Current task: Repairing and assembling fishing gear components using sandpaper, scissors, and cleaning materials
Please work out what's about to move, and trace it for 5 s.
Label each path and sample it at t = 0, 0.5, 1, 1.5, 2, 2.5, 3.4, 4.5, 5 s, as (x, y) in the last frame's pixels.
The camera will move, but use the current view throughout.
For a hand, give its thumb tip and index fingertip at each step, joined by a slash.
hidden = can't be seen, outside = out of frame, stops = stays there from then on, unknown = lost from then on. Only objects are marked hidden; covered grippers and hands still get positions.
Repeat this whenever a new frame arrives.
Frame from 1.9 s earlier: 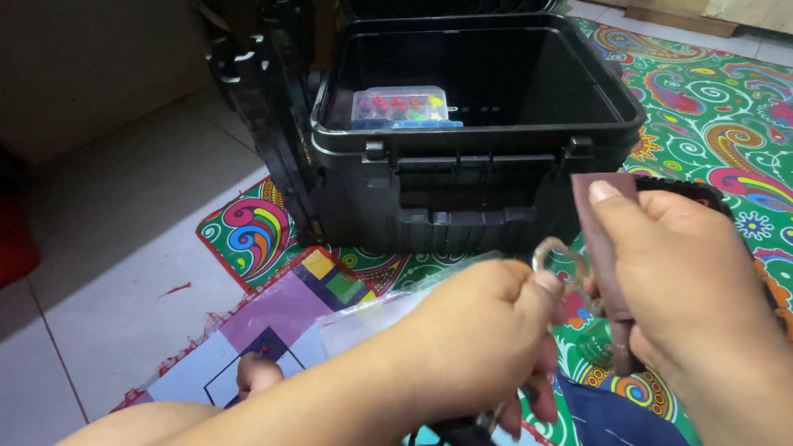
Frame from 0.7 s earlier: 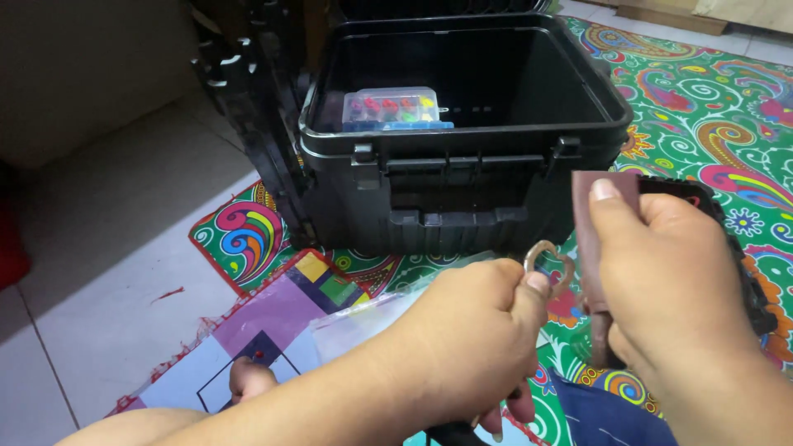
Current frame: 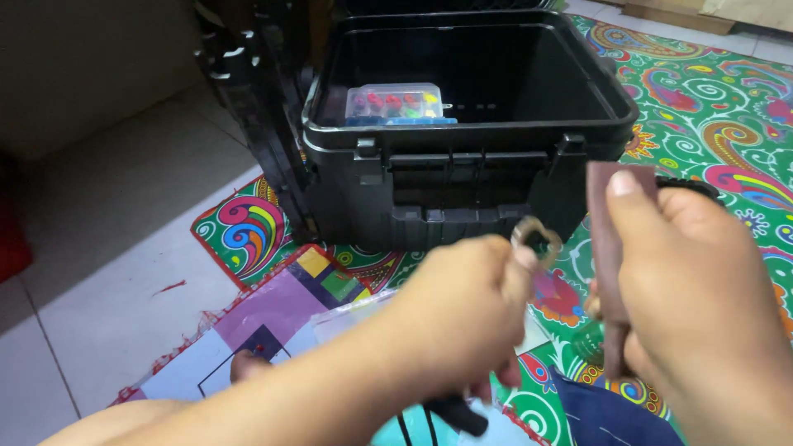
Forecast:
metal fish lip gripper with black T-handle: (511, 282) (556, 305) (507, 270) (492, 266) (507, 284) (522, 296) (513, 281) (533, 318) (505, 276)
folded reddish-brown sandpaper: (608, 254) (603, 240) (561, 257) (568, 276) (608, 258) (584, 247) (553, 256) (567, 238) (556, 259)
left hand: (529, 261)/(524, 308) (563, 301)/(558, 345) (529, 238)/(523, 287) (513, 212)/(523, 265) (524, 244)/(532, 290) (540, 275)/(534, 322) (524, 307)/(513, 337) (533, 347)/(515, 382) (527, 288)/(509, 328)
right hand: (636, 179)/(605, 220) (626, 182)/(606, 216) (573, 204)/(568, 229) (587, 213)/(563, 233) (631, 185)/(596, 219) (603, 183)/(578, 222) (559, 230)/(548, 238) (571, 205)/(572, 221) (548, 239)/(536, 230)

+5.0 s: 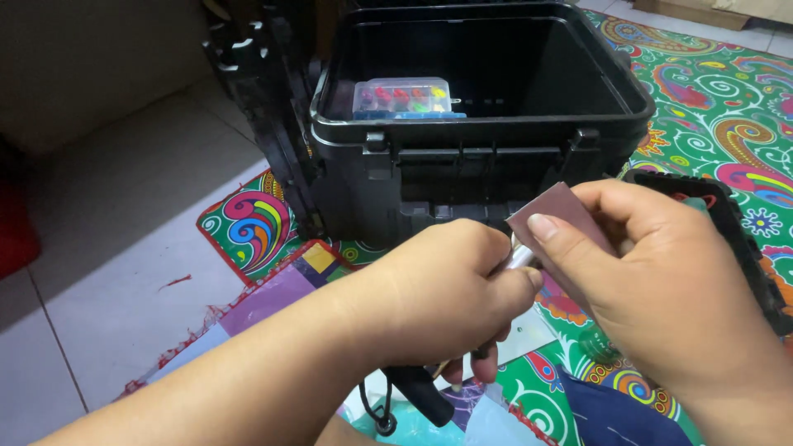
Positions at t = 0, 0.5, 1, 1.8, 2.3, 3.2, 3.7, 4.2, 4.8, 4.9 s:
metal fish lip gripper with black T-handle: (508, 270) (529, 280) (526, 283) (529, 310) (527, 288) (530, 303) (489, 247) (548, 320) (526, 300) (535, 304)
folded reddish-brown sandpaper: (560, 254) (632, 238) (583, 238) (576, 235) (566, 251) (561, 247) (569, 270) (609, 251) (590, 258) (607, 254)
left hand: (530, 283)/(512, 322) (545, 299)/(528, 338) (547, 302)/(517, 346) (534, 338)/(506, 367) (535, 308)/(517, 341) (536, 330)/(518, 365) (505, 258)/(504, 288) (552, 348)/(539, 393) (523, 326)/(511, 345) (539, 334)/(514, 339)
right hand: (552, 234)/(540, 225) (636, 173)/(625, 194) (585, 185)/(573, 210) (579, 191)/(577, 211) (559, 227)/(550, 213) (556, 212)/(553, 213) (571, 201)/(545, 228) (633, 173)/(602, 202) (605, 183)/(583, 209) (633, 177)/(599, 203)

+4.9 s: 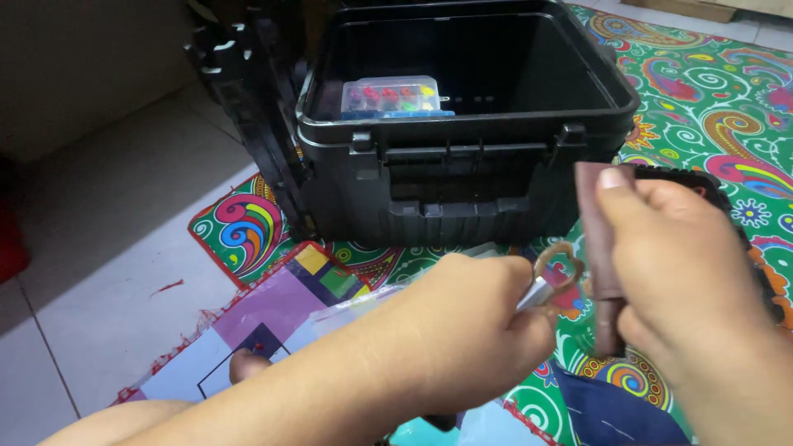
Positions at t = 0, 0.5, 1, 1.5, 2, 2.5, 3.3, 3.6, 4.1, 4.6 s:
metal fish lip gripper with black T-handle: (528, 301) (519, 273) (476, 287) (527, 287) (526, 267) (457, 248) (444, 225) (448, 228) (462, 233) (481, 239)
folded reddish-brown sandpaper: (600, 250) (568, 264) (578, 277) (609, 244) (577, 248) (610, 250) (575, 292) (568, 351) (489, 324) (489, 324)
left hand: (531, 330)/(508, 335) (523, 299)/(530, 314) (502, 237)/(512, 269) (529, 311)/(526, 339) (525, 290)/(540, 311) (443, 169)/(483, 194) (418, 145)/(470, 151) (434, 163)/(472, 165) (430, 177)/(458, 184) (448, 186)/(479, 193)
right hand: (624, 173)/(591, 200) (583, 207)/(566, 212) (600, 191)/(567, 212) (641, 161)/(617, 185) (595, 186)/(577, 194) (628, 169)/(601, 172) (561, 215)/(533, 230) (507, 294)/(514, 310) (570, 343)/(498, 234) (510, 352)/(459, 238)

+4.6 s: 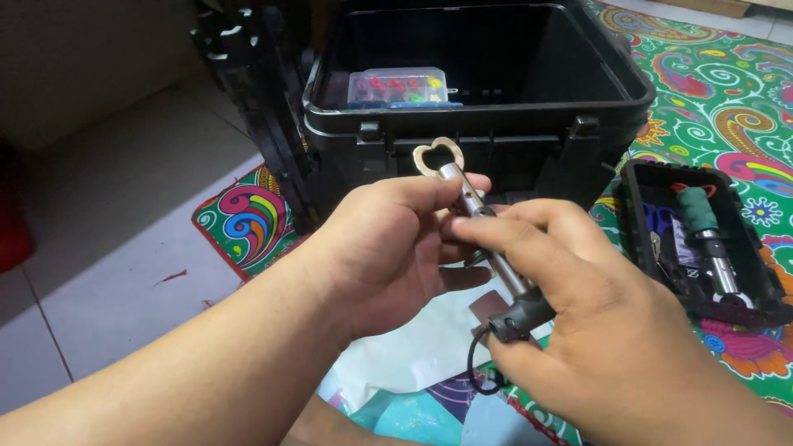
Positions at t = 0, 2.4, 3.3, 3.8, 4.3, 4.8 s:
metal fish lip gripper with black T-handle: (483, 235) (456, 274) (508, 148) (490, 205) (492, 241) (524, 274)
crumpled white tissue: hidden hidden (369, 152) (402, 172) (399, 209) (425, 226)
left hand: (451, 182)/(482, 189) (108, 14)/(145, 9) (306, 160)/(359, 105) (371, 153)/(395, 179) (377, 197)/(410, 228) (399, 236)/(415, 255)
right hand: (512, 348)/(461, 234) (452, 299)/(446, 277) (590, 138)/(540, 114) (557, 208)/(522, 178) (549, 251)/(517, 213) (601, 306)/(549, 249)

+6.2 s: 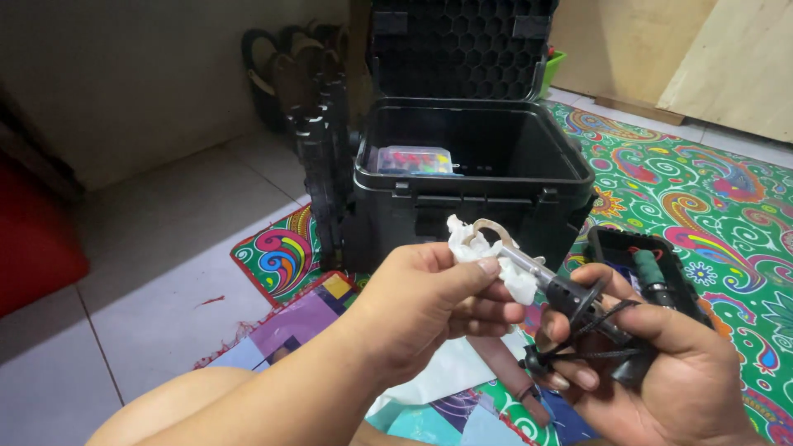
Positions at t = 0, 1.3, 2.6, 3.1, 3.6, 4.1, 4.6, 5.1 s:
metal fish lip gripper with black T-handle: (560, 292) (531, 349) (588, 330) (601, 300) (598, 285) (587, 289) (576, 285) (551, 273)
crumpled white tissue: (488, 258) (499, 321) (515, 310) (526, 265) (502, 249) (502, 258) (491, 243) (505, 271)
left hand: (488, 266)/(494, 284) (476, 320)/(462, 331) (500, 304)/(507, 301) (506, 263)/(520, 271) (489, 247)/(511, 256) (493, 249)/(508, 262) (481, 228)/(502, 248) (504, 267)/(523, 290)
right hand: (624, 316)/(578, 278) (573, 351)/(528, 334) (652, 350)/(594, 315) (681, 318)/(621, 281) (672, 298)/(616, 266) (648, 301)/(597, 270) (642, 302)/(592, 268) (611, 305)/(575, 257)

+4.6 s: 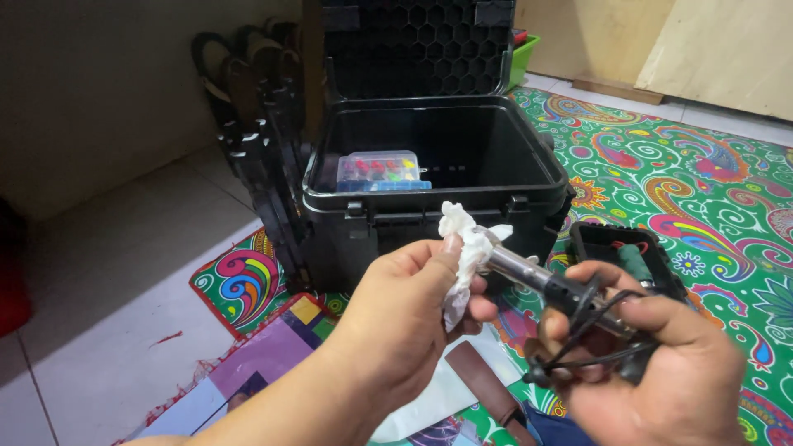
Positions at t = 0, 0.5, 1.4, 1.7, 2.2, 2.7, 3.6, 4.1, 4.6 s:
metal fish lip gripper with black T-handle: (560, 294) (532, 283) (662, 272) (642, 271) (703, 221) (522, 278) (562, 271) (548, 274) (613, 246)
crumpled white tissue: (465, 256) (483, 285) (467, 365) (462, 369) (453, 412) stops
left hand: (452, 241)/(478, 261) (481, 282)/(503, 305) (447, 381)/(442, 377) (446, 385)/(440, 383) (486, 356)/(486, 332) (430, 232)/(432, 209) (414, 366)/(426, 358) (451, 368)/(467, 309) (503, 339)/(525, 325)
right hand: (631, 310)/(577, 274) (598, 316)/(557, 265) (654, 322)/(651, 269) (640, 320)/(637, 270) (747, 261)/(734, 206) (588, 367)/(548, 275) (624, 294)/(593, 264) (596, 285)/(574, 262) (642, 245)/(639, 235)

